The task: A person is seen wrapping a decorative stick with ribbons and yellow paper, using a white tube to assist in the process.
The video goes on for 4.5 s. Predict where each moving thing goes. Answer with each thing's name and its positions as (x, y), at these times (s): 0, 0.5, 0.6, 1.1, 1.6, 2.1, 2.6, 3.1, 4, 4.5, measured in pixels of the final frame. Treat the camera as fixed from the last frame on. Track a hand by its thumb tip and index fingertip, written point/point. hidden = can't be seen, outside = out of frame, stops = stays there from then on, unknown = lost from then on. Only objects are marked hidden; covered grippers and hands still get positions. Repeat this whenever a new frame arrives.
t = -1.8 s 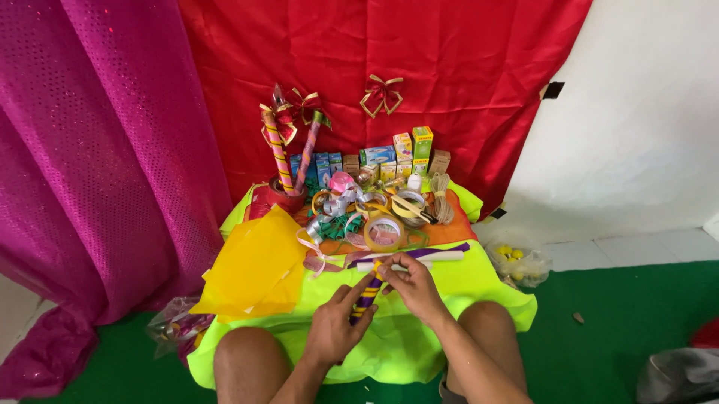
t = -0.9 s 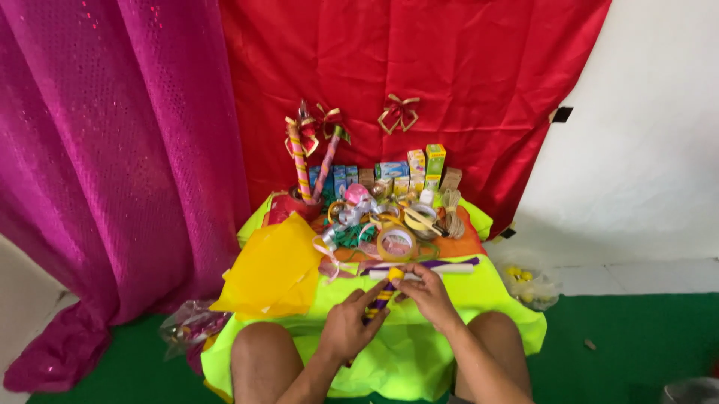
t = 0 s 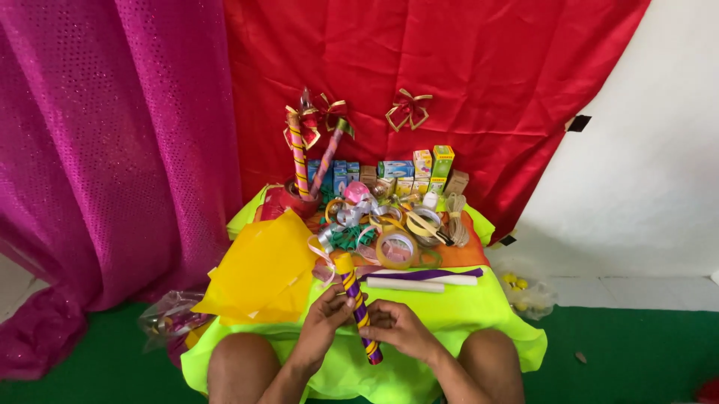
purple stick with yellow spiral ribbon: (358, 307) (364, 301) (365, 301) (369, 289) (366, 281) (372, 282) (371, 292) (370, 296) (372, 286) (367, 284)
left hand: (352, 303)/(357, 289) (330, 294)/(324, 271) (334, 296)/(328, 275) (325, 291)/(323, 279) (324, 292)/(321, 276) (331, 303)/(327, 280) (330, 307)/(329, 287) (327, 307)/(326, 283) (327, 304)/(323, 282) (321, 296)/(315, 279)
right hand: (364, 335)/(361, 320) (376, 328)/(380, 317) (380, 323)/(384, 307) (392, 301)/(402, 274) (411, 288)/(415, 266) (418, 286)/(417, 266) (417, 301)/(416, 283) (416, 302)/(415, 290) (419, 302)/(423, 275) (415, 296)/(419, 276)

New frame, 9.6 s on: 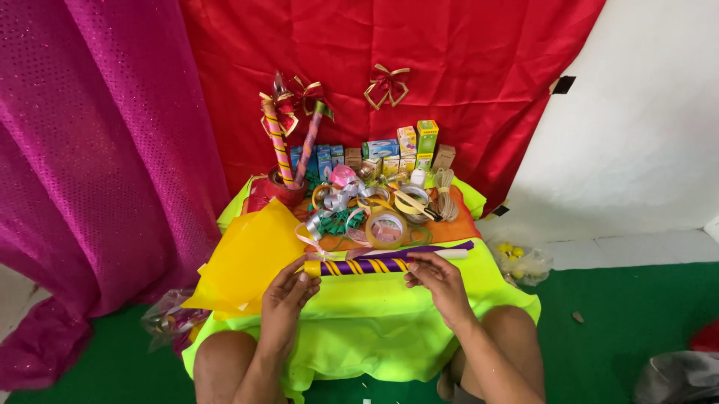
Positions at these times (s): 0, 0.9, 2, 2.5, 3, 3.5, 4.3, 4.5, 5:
purple stick with yellow spiral ribbon: (358, 266) (352, 254) (307, 227) (312, 231) (318, 223) (316, 218) (284, 143) stops
left hand: (305, 279)/(307, 260) (295, 246)/(304, 239) (316, 223)/(313, 216) (309, 227)/(311, 216) (314, 221)/(311, 216) (312, 220)/(312, 210) (288, 154)/(276, 138) stops
right hand: (414, 269)/(407, 256) (410, 266)/(405, 258) (352, 236)/(346, 232) (372, 275)/(368, 268) (374, 280)/(367, 268) (374, 281)/(366, 269) stops

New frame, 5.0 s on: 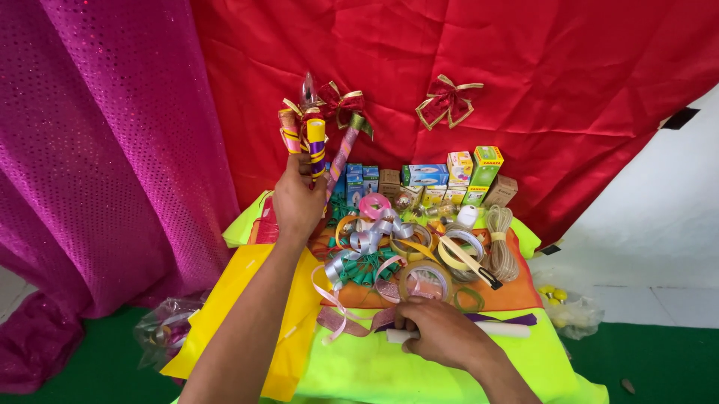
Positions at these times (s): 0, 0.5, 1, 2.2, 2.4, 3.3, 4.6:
purple stick with yellow spiral ribbon: (318, 164) (316, 162) (302, 164) (326, 165) (328, 165) (331, 171) (331, 171)
pink stick with yellow spiral ribbon: (293, 146) (293, 146) (260, 165) (264, 165) (264, 163) (281, 160) (306, 172)
left hand: (325, 181)/(308, 161) (323, 176)/(305, 157) (317, 189)/(294, 160) (333, 188)/(314, 169) (335, 189)/(315, 168) (296, 190)/(275, 158) (299, 200)/(280, 172)

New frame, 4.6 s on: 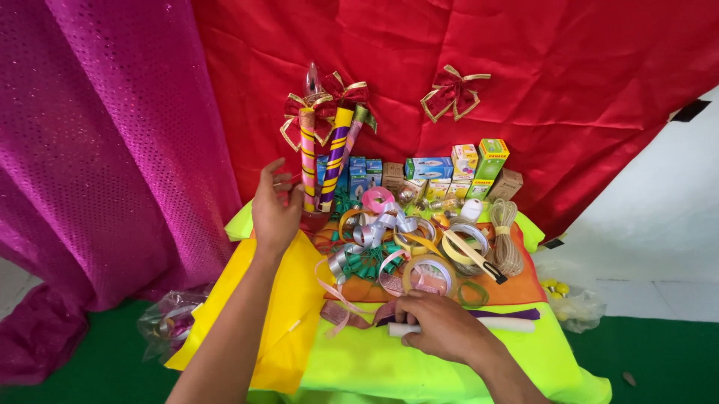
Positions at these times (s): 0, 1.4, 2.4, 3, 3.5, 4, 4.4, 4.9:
white tube: (413, 330) (422, 339) (445, 295) (423, 343) (427, 347) stops
yellow paper sheet: (270, 305) (270, 305) (278, 305) (282, 305) (302, 319) (305, 307) (304, 306) (311, 316)
thin light pink ribbon: (339, 299) (339, 299) (339, 299) (339, 299) (360, 298) (364, 292) (368, 291) (384, 299)
left hand: (302, 192)/(283, 163) (348, 314)/(350, 286) (255, 258)/(259, 257) (264, 266)/(277, 253) (299, 293)/(309, 277) (281, 278)/(284, 269) (277, 271)/(278, 268) (294, 272)/(292, 275)
right hand: (412, 342)/(408, 324) (429, 345)/(417, 331) (435, 290)/(436, 273) (410, 342)/(415, 327) (371, 295)/(368, 265) (382, 285)/(381, 268) (380, 275)/(386, 271) (386, 261)/(389, 251)

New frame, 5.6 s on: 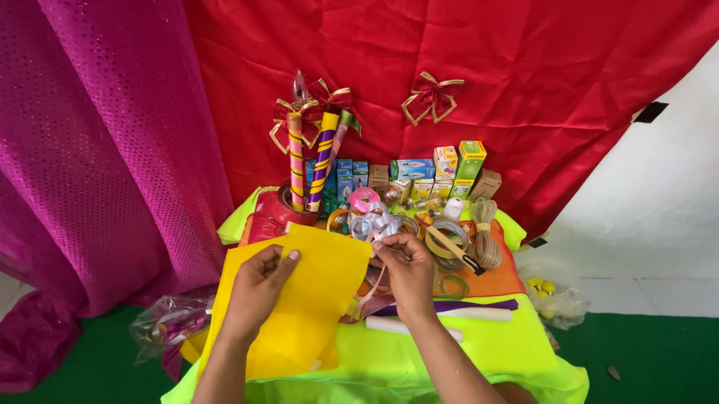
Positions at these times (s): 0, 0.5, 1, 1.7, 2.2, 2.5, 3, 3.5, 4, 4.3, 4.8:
yellow paper sheet: (306, 294) (310, 292) (310, 292) (321, 297) (310, 304) stops
thin light pink ribbon: (372, 290) (371, 287) (380, 283) (375, 285) (373, 281) (379, 279) stops
left hand: (294, 255)/(294, 268) (297, 257)/(289, 274) (295, 256)/(290, 272) (348, 260)/(345, 232) (358, 258)/(354, 255) (356, 258)/(354, 257) stops

